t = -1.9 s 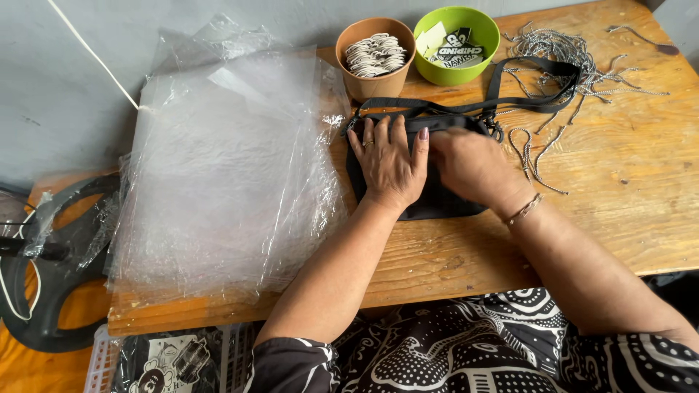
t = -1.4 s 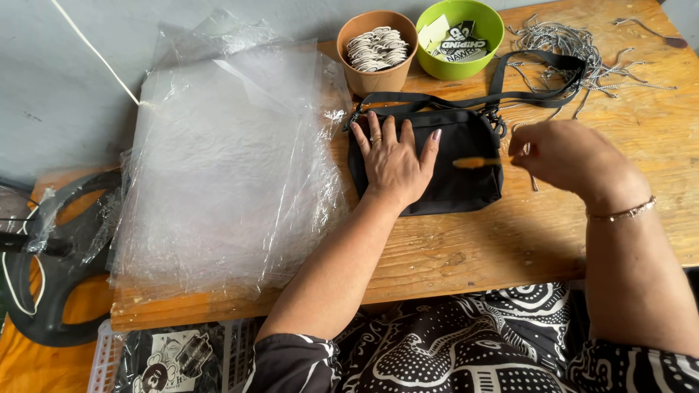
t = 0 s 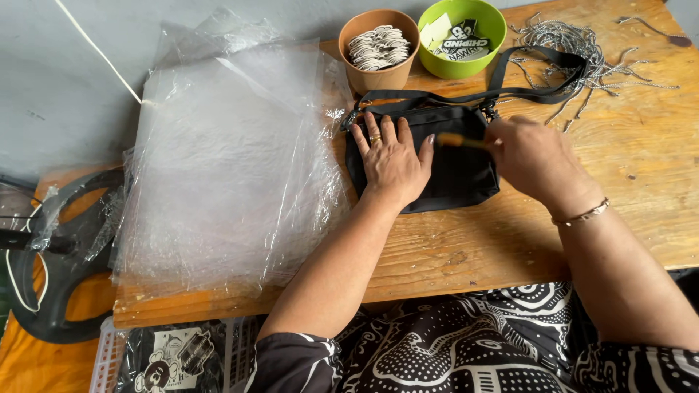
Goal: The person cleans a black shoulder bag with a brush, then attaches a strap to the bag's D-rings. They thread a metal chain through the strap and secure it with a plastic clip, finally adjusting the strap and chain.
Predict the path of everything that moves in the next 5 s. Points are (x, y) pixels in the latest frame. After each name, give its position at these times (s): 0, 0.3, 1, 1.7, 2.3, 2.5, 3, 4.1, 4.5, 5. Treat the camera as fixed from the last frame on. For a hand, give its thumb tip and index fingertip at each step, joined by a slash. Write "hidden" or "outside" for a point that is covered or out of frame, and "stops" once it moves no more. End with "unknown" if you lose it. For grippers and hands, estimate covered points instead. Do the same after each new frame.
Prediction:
black shoulder bag with strap: (426, 159) (423, 158) (427, 154) (434, 149) (460, 142) (467, 138) (591, 80) (430, 180) (424, 173) (424, 174)
orange toothbrush: (486, 145) (457, 174) (491, 176) (493, 149) (427, 177) (440, 192) outside (498, 158) (462, 160) (542, 146)
left hand: (431, 139)/(400, 119) (427, 124)/(399, 126) (418, 124)/(394, 130) (388, 134)/(367, 105) (388, 129)/(367, 100) (374, 96)/(375, 97) (427, 119)/(437, 123) (385, 142)/(350, 123) (386, 153)/(387, 141) (425, 149)/(407, 126)
right hand: (495, 146)/(491, 144) (462, 172)/(464, 169) (506, 171)/(497, 168) (483, 161)/(502, 132) (404, 211)/(421, 171) (429, 200)/(438, 177) (650, 118)/(668, 111) (492, 178)/(492, 159) (471, 174)/(461, 171) (536, 146)/(534, 144)

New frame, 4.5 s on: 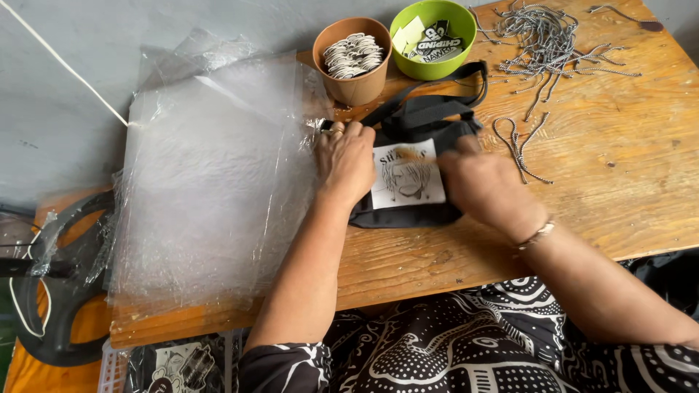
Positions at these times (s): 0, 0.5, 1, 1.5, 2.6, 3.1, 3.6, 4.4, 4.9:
orange toothbrush: (437, 160) (514, 141) (523, 152) stops
left hand: (369, 157)/(369, 146) (406, 151)/(387, 130) (418, 172)/(375, 118) (410, 187)/(375, 114) (384, 157)/(384, 143) (404, 137)/(389, 123) (411, 140)/(390, 120) (419, 151)/(388, 120) (454, 177)/(419, 138)
right hand: (453, 172)/(444, 170) (513, 141)/(513, 139) (537, 152)/(535, 149) (425, 157)/(415, 126) (373, 220)/(391, 161) (363, 244)/(377, 179) (384, 213)/(400, 163) (439, 144)/(454, 102) (420, 174)/(418, 129)

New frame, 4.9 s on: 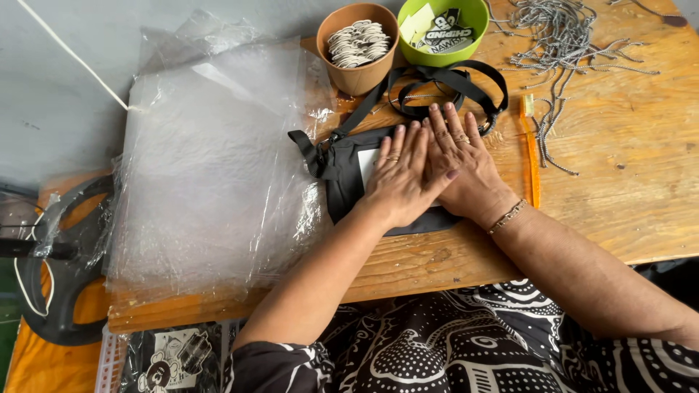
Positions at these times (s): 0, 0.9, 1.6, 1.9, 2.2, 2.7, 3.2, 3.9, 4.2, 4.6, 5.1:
black shoulder bag with strap: (404, 179) (404, 179) (404, 179) (402, 178) (404, 177) (404, 178) (416, 178) (420, 171) (421, 175) (431, 169) (427, 165)
left hand: (457, 175)/(423, 133) (411, 180)/(368, 148) (444, 169)/(404, 148) (442, 173)/(413, 152) (433, 171)/(407, 146) (424, 161)/(410, 162) (388, 134)/(392, 121) (388, 124)/(386, 110) (391, 124)/(391, 111) (361, 151)/(379, 117) (348, 129)/(350, 113)
right hand: (423, 169)/(422, 123) (414, 170)/(419, 125) (417, 168)/(422, 124) (429, 142)/(429, 116) (397, 140)/(400, 132) (399, 140)/(403, 129) (407, 123)/(421, 118) (413, 116)/(426, 118) (399, 115)/(414, 122) (414, 93)/(435, 120) (414, 87)/(441, 120)

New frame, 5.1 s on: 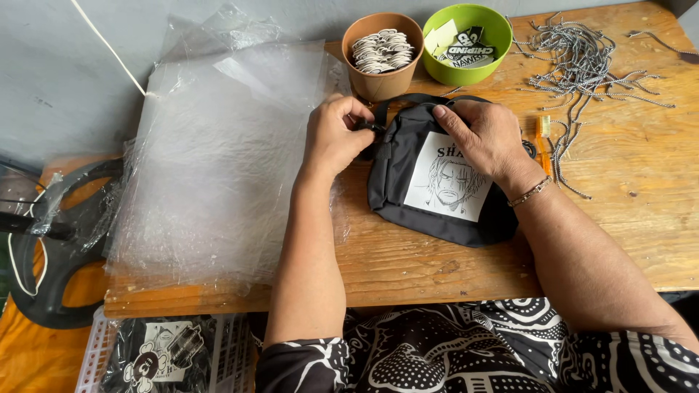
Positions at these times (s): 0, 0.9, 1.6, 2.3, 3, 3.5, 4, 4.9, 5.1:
black shoulder bag with strap: (446, 177) (441, 192) (440, 202) (435, 200) (425, 201) (421, 204) (415, 213) (421, 200) (423, 201)
left hand: (366, 135)/(370, 120) (401, 117)/(400, 115) (401, 154)/(390, 148) (393, 147)/(400, 135) (386, 147)/(386, 112) (398, 130)/(396, 117) (388, 138)/(385, 131) (381, 109)/(386, 106) (385, 118)/(389, 113)
right hand: (437, 99)/(460, 134) (418, 126)/(438, 146) (422, 138)/(403, 94) (452, 123)/(468, 110) (447, 118)/(466, 123) (453, 101)/(454, 98) (485, 74)/(482, 72) (401, 153)/(408, 135) (405, 152)/(417, 138)

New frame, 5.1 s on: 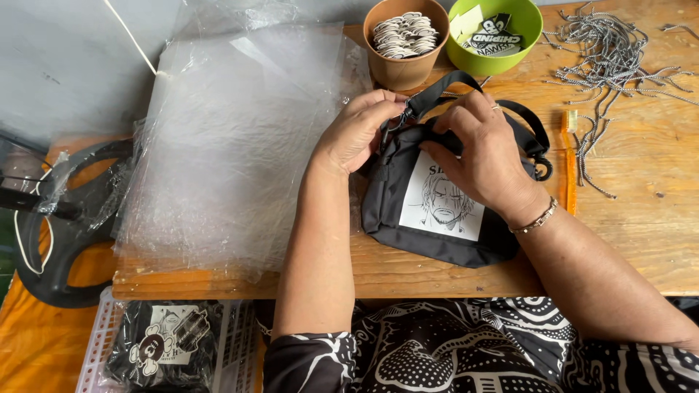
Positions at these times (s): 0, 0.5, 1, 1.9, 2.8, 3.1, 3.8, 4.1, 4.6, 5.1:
black shoulder bag with strap: (442, 194) (451, 189) (440, 196) (458, 200) (444, 177) (438, 168) (431, 170) (431, 180) (437, 178) (434, 187)
left hand: (406, 107)/(409, 101) (403, 120)/(402, 125) (398, 115)/(394, 103) (406, 152)/(409, 154) (428, 121)/(408, 127) (419, 111)/(411, 111) (410, 123)/(401, 116) (413, 150)/(397, 135) (437, 140)/(403, 121) (417, 153)/(409, 137)
right hand: (425, 142)/(439, 129) (433, 133)/(448, 130) (425, 154)/(428, 150) (426, 153)/(421, 127) (447, 134)/(432, 80) (453, 125)/(455, 106) (457, 142)/(469, 114) (443, 153)/(449, 141) (479, 98)/(473, 86) (472, 106)/(455, 85)

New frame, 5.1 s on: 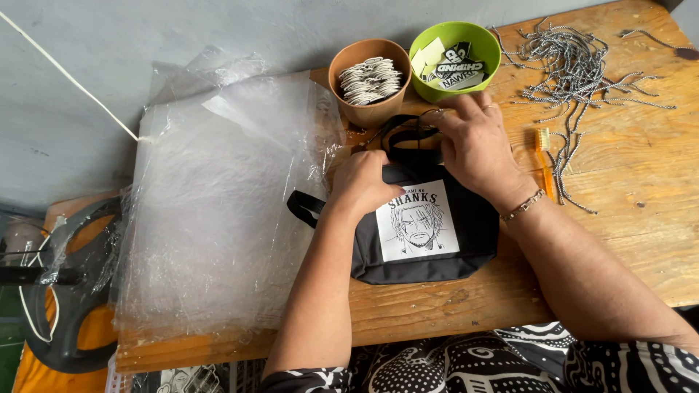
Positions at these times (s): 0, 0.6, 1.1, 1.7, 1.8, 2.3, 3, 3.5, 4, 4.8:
black shoulder bag with strap: (419, 219) (415, 224) (410, 229) (408, 231) (407, 234) (402, 219) (405, 221) (413, 228) (413, 226) (418, 224)
left hand: (398, 188)/(388, 172) (396, 190)/(396, 173) (394, 192)/(392, 180) (389, 194)/(387, 182) (388, 196)/(386, 185) (380, 187)/(385, 182) (388, 174)/(390, 172) (404, 155)/(371, 180) (397, 157)/(385, 168) (374, 134)/(346, 113)
right hand: (445, 137)/(425, 119) (426, 181)/(430, 170) (432, 183)/(410, 171) (451, 173)/(441, 165) (461, 150)/(451, 144) (479, 105)/(480, 105) (470, 161)/(458, 116) (462, 135)/(448, 95) (459, 180)/(453, 163) (463, 153)/(462, 158)

